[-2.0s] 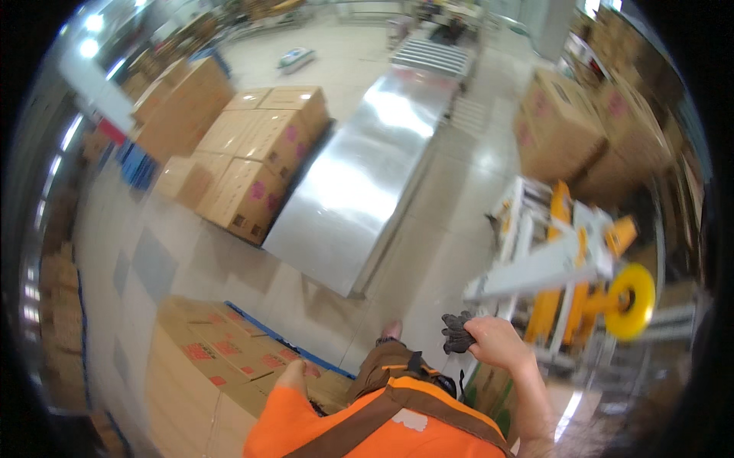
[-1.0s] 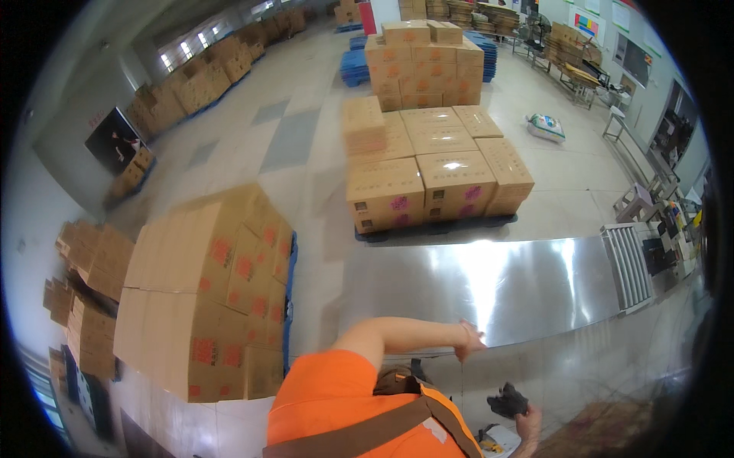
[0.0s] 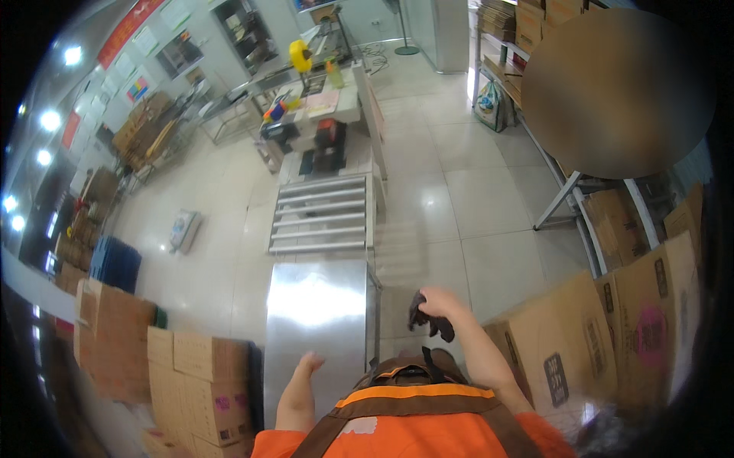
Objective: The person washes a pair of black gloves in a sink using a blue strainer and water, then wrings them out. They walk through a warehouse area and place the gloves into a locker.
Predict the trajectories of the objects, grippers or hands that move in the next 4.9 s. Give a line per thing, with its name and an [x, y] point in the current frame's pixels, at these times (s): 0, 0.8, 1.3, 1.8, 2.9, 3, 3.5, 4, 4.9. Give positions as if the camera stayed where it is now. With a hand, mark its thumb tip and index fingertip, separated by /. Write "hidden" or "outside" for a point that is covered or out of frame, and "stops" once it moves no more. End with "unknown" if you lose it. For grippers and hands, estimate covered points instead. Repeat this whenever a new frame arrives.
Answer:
pair of dark grey work gloves: [431, 317] [480, 212] [501, 177] [436, 46] [461, 17] [467, 17] [494, 27] [504, 24] [492, 12]
left hand: [325, 361]/[316, 359] [348, 211]/[339, 217] [430, 92]/[429, 94] [424, 52]/[427, 57] [460, 18]/[463, 18] [466, 19]/[468, 19] [492, 28]/[493, 29] [506, 21]/[507, 22] [491, 11]/[490, 12]
right hand: [426, 307]/[427, 301] [484, 210]/[489, 213] [499, 171]/[504, 178] [441, 50]/[442, 49] [468, 16]/[468, 15] [473, 16]/[474, 15] [499, 24]/[499, 24] [503, 24]/[504, 24] [492, 11]/[491, 12]

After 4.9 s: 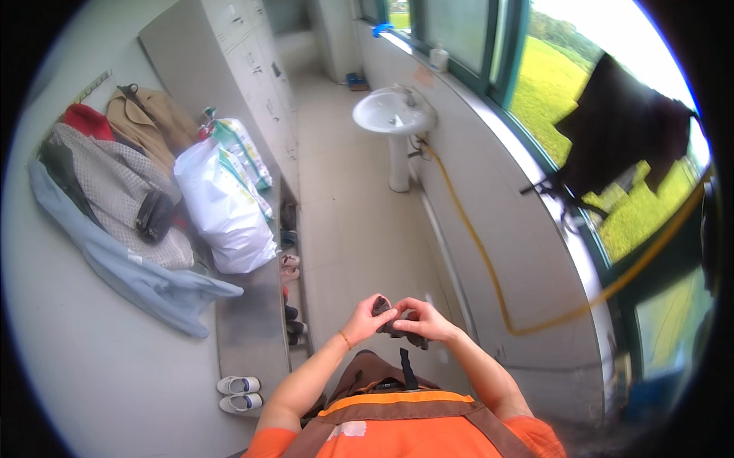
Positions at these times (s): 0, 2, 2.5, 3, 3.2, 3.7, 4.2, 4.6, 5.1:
pair of dark grey work gloves: [399, 323] [310, 67] [303, 61] [288, 62] [285, 67] [290, 68] stops
grey metal locker door: hidden [278, 82] [278, 82] [278, 82] [278, 82] [281, 93] [289, 85] [281, 65] [281, 65]
left hand: [395, 312]/[390, 310] [309, 64]/[310, 62] [301, 60]/[300, 61] [290, 62]/[290, 63] [286, 67]/[285, 68] [289, 68]/[289, 69] stops
right hand: [398, 323]/[398, 317] [314, 62]/[312, 62] [305, 57]/[304, 58] [295, 71]/[295, 73] [287, 84]/[287, 86] [288, 93]/[288, 94] [297, 78]/[297, 79] [276, 67]/[276, 67] [276, 70]/[275, 71]

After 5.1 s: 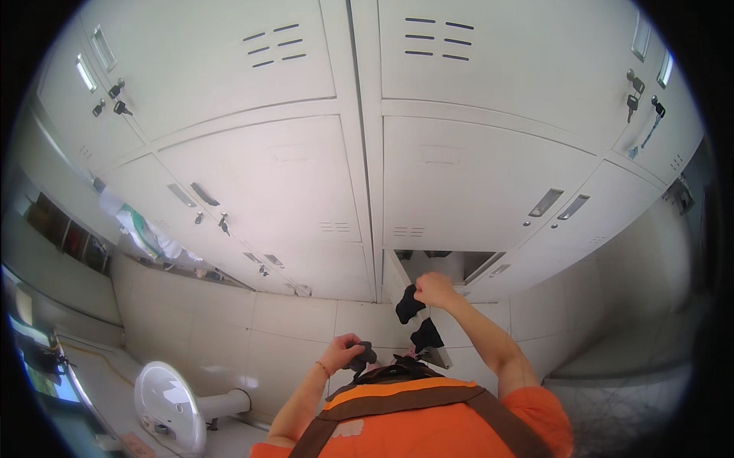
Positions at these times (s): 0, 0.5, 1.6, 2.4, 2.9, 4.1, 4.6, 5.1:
pair of dark grey work gloves: [362, 356] [362, 347] [373, 336] [432, 315] [425, 329] [423, 333] [419, 338] [420, 328]
black sock: [408, 303] [400, 274] stops
black sock: [427, 335] [427, 335] [403, 305] [408, 301] stops
left hand: [364, 348]/[362, 348] [364, 340]/[362, 340] [373, 323]/[372, 321] [378, 272]/[383, 266] [372, 351]/[360, 342] [423, 364]/[420, 360] [399, 322]/[397, 319] [397, 307]/[395, 305]
right hand: [422, 293]/[423, 291] [425, 299]/[424, 296] [410, 300]/[405, 298] [474, 325]/[463, 325] [454, 313]/[453, 309] [442, 353]/[442, 350] [426, 329]/[426, 326] [423, 336]/[428, 331]

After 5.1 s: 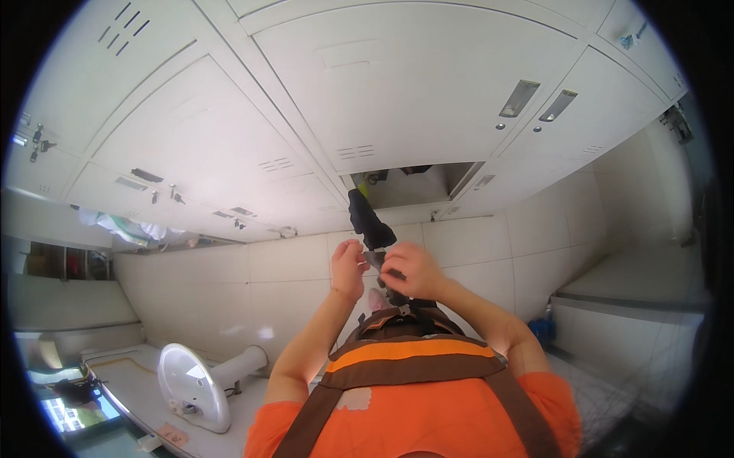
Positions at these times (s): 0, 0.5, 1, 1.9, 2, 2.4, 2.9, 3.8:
grey metal locker door: [376, 246] [376, 246] [376, 246] [376, 246] [376, 246] [376, 246] [379, 244] [414, 195]
left hand: [359, 246]/[358, 243] [368, 214]/[367, 212] [447, 255]/[465, 240] [384, 335]/[388, 332] [388, 334]/[393, 328] [381, 337]/[386, 326] [365, 336]/[366, 329] [366, 291]/[365, 273]
right hand: [387, 277]/[391, 272] [377, 272]/[382, 269] [458, 241]/[458, 240] [432, 232]/[435, 231] [435, 239]/[438, 237] [389, 294]/[393, 289] [412, 297]/[418, 292] [389, 248]/[381, 251]

